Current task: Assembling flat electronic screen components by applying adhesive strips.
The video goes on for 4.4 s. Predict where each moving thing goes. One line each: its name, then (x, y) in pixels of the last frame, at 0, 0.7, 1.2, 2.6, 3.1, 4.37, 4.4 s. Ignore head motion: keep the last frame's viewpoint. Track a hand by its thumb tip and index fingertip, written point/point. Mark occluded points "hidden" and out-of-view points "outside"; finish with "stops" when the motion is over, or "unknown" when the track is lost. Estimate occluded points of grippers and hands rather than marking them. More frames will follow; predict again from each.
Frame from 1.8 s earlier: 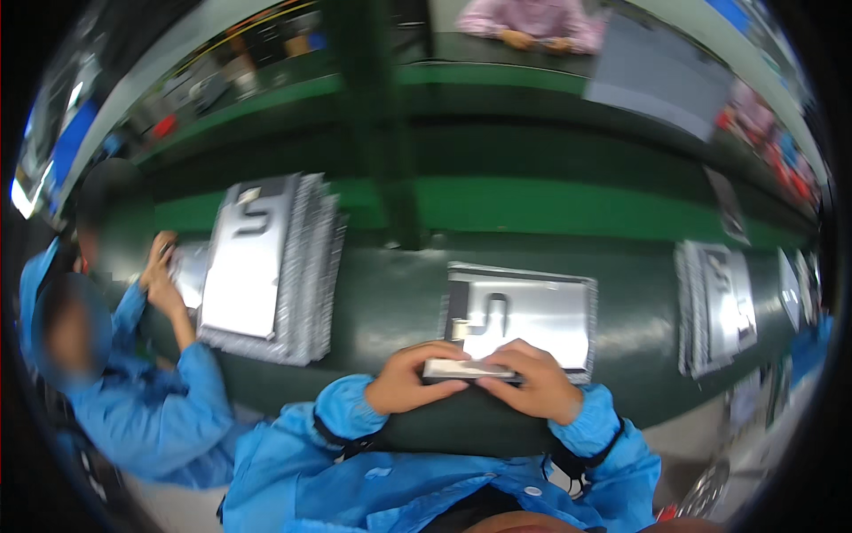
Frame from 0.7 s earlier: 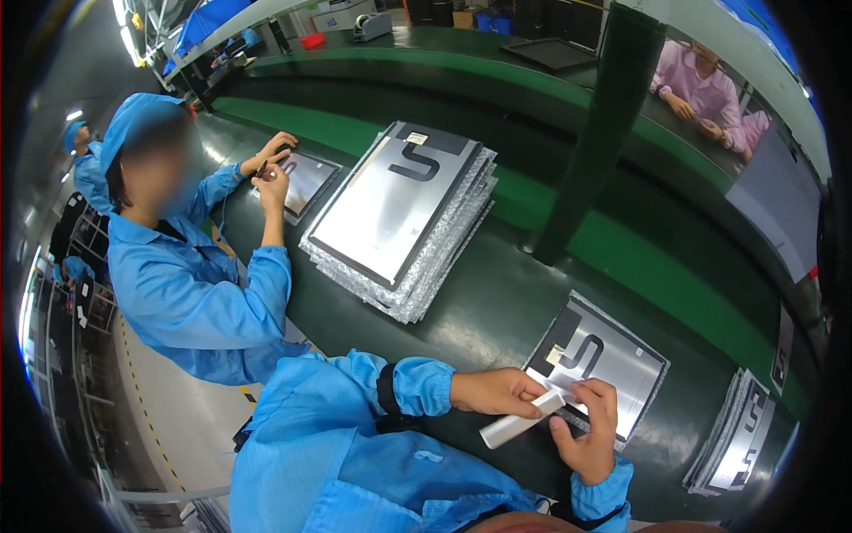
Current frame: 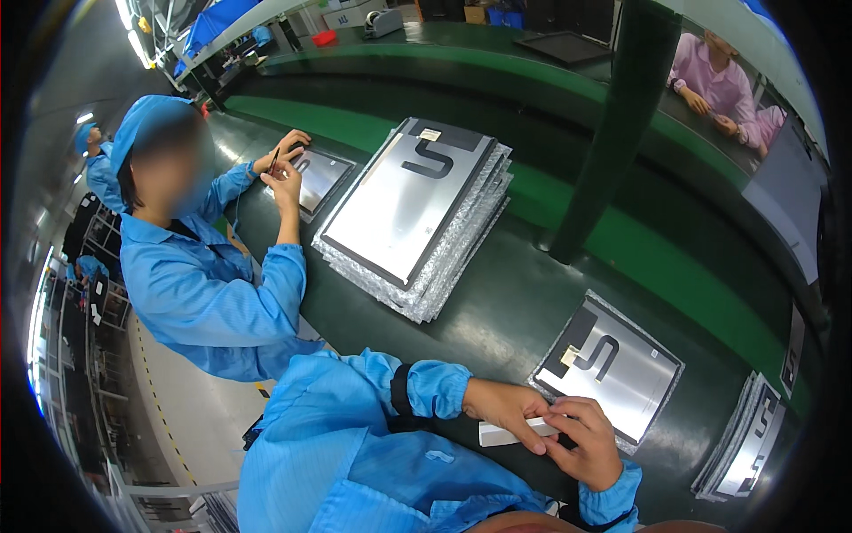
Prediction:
white backing sheet of adhesive strips: (516, 430) (561, 390) (564, 393) (546, 390) (549, 392) stops
left hand: (540, 455)/(553, 447) (539, 396)/(554, 374) (537, 394)/(546, 379) (527, 393)/(532, 379) (530, 388)/(534, 383) (539, 387)/(541, 386) (539, 387)/(541, 386)
right hand: (546, 447)/(547, 423) (569, 410)/(582, 395) (572, 411)/(585, 399) (558, 415)/(567, 410) (560, 415)/(568, 410) (563, 420)/(574, 416) (562, 421)/(573, 416)

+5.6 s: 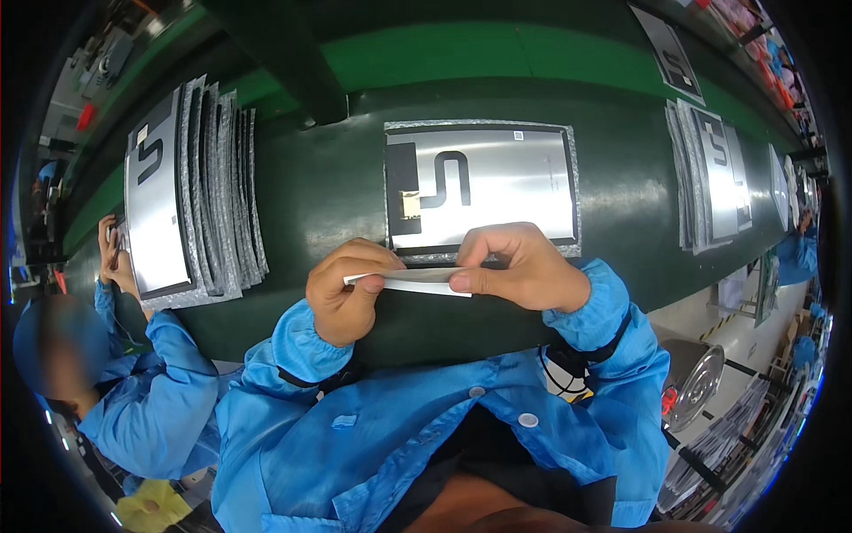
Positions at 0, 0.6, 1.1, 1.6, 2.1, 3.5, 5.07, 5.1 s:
white backing sheet of adhesive strips: (410, 280) (423, 244) (434, 259) (430, 259) (441, 262) (339, 180) (344, 191) (344, 191)
thin silver adhesive strip: hidden hidden hidden hidden (473, 257) hidden (439, 246) (438, 246)
left hand: (388, 278)/(391, 275) (398, 250)/(400, 232) (413, 262)/(414, 258) (405, 254)/(418, 250) (424, 259)/(437, 264) (305, 196)/(326, 207) (444, 328)/(435, 283) (444, 327)/(435, 283)
right hand: (454, 290)/(462, 286) (456, 256)/(466, 250) (441, 269)/(454, 262) (442, 266)/(457, 260) (441, 269)/(438, 244) (576, 248)/(570, 237) (447, 246)/(452, 245) (448, 245)/(452, 245)

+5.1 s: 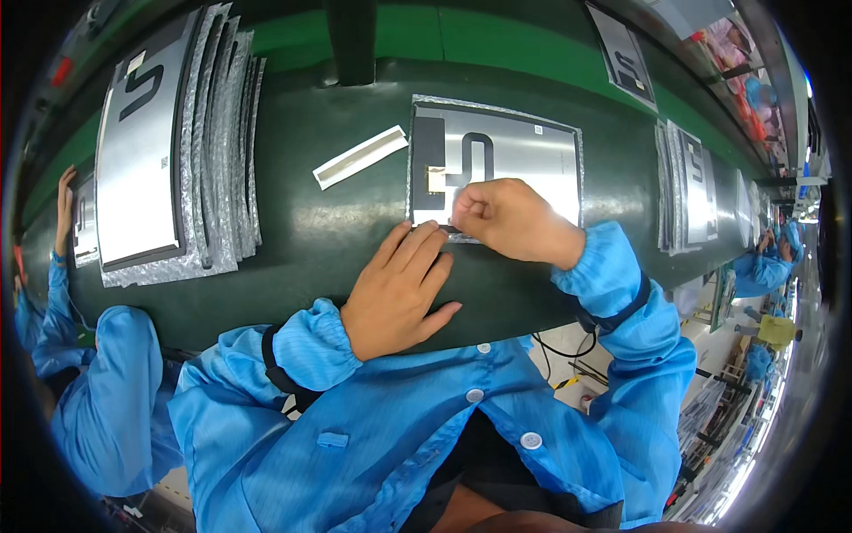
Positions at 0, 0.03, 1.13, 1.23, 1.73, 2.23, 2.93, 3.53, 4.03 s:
thin silver adhesive strip: (453, 227) (452, 227) (461, 223) (462, 222) (482, 225) stops
right hand: (462, 227)/(464, 227) (462, 226)/(464, 227) (463, 230)/(470, 204) (469, 226)/(480, 197) (510, 229)/(513, 220) (508, 231)/(512, 218) (508, 230)/(511, 219) (507, 233)/(511, 223) (515, 228)/(518, 216)

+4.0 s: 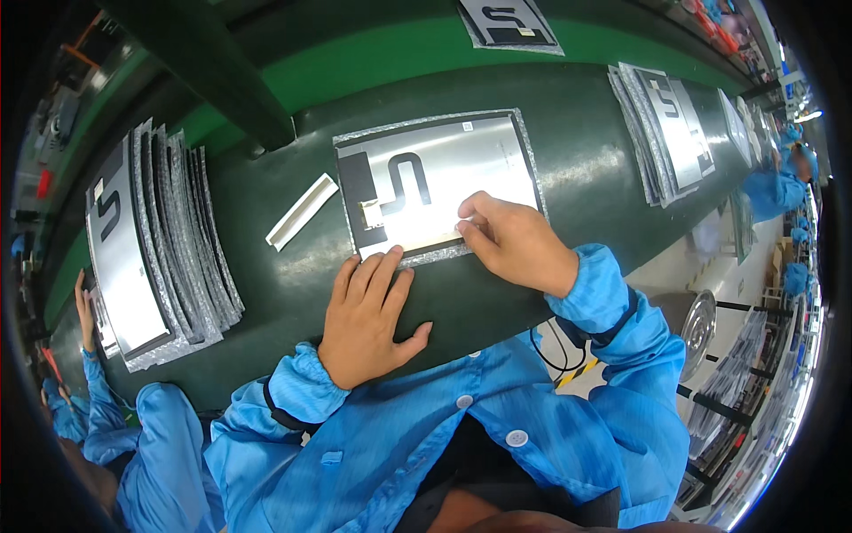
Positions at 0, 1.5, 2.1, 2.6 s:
left hand: (421, 331)/(409, 277) (419, 327)/(404, 273) (440, 331)/(423, 283) (430, 256)/(462, 254)
right hand: (469, 232)/(468, 219) (459, 309)/(469, 235) (476, 263)/(470, 213) (428, 135)/(437, 111)

